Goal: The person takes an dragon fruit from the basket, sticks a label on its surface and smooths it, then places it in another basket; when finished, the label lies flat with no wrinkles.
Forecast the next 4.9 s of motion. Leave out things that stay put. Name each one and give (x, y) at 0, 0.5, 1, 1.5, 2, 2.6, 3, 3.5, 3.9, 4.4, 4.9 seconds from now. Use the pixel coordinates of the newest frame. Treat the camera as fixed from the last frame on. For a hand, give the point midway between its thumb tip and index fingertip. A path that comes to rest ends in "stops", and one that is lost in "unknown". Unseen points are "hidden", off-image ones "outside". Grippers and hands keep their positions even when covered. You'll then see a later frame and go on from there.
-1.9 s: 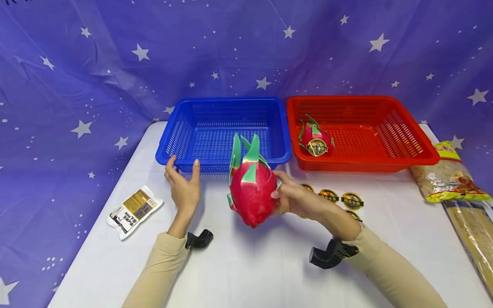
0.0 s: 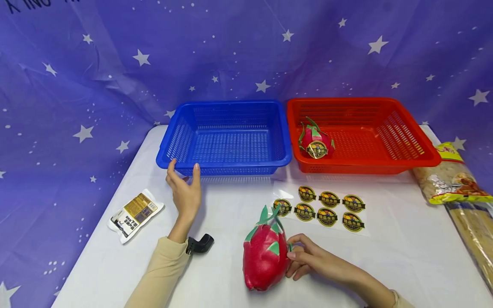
left hand: (183, 162) (202, 168) (262, 190) (273, 183) (274, 183) (279, 188) stops
right hand: (288, 252) (301, 237) (321, 204) (320, 183) (318, 183) (315, 184) (310, 188) (305, 195) stops

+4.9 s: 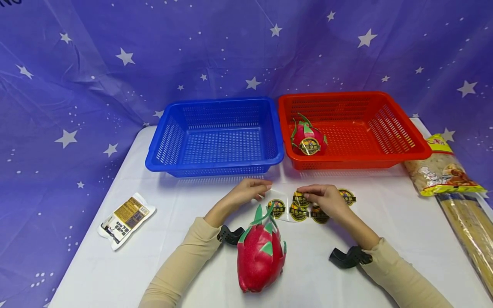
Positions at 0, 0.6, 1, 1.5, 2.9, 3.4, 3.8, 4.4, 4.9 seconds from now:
red dragon fruit with green leaves: (260, 257) (260, 257) (260, 257) (262, 259) (267, 263) (270, 222) (273, 220) (277, 219) (277, 219)
round black and gold label sticker: (301, 198) (304, 194) (303, 195) (300, 196) (300, 197) (301, 200) (283, 226) (277, 234) (278, 230)
left hand: (270, 187) (258, 186) (249, 217) (254, 237) (261, 236) (262, 200) (266, 197) stops
right hand: (301, 194) (303, 190) (302, 190) (300, 193) (300, 194) (301, 198) (282, 221) (277, 228) (275, 223)

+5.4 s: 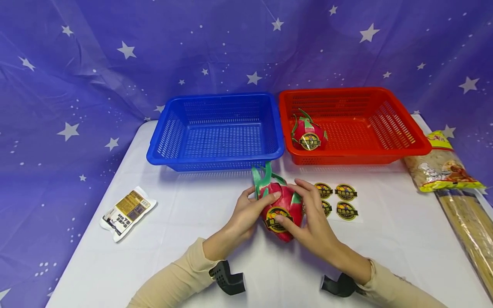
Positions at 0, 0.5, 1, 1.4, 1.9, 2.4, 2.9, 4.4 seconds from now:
round black and gold label sticker: (278, 220) (282, 219) (282, 218) (281, 217) (283, 216) (288, 221) (287, 223) (287, 225)
right hand: (282, 204) (288, 198) (288, 196) (289, 193) (284, 200) (284, 203) (283, 202) (285, 195)

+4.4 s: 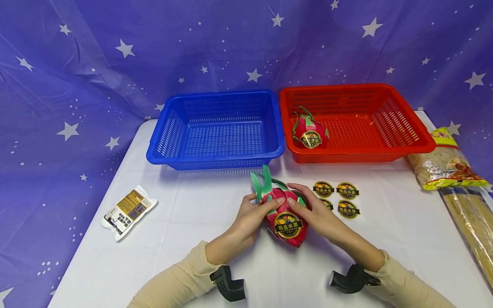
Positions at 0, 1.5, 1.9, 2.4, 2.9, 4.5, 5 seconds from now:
red dragon fruit with green leaves: (285, 215) (285, 209) (287, 216) (286, 219) (305, 204) (352, 128) (345, 133)
round black and gold label sticker: (287, 225) (285, 219) (287, 228) (283, 236) (305, 223) (350, 125) (342, 137)
left hand: (271, 197) (267, 193) (270, 195) (272, 195) (274, 184) unknown
right hand: (286, 194) (293, 188) (289, 191) (290, 200) (314, 183) (358, 113) (351, 123)

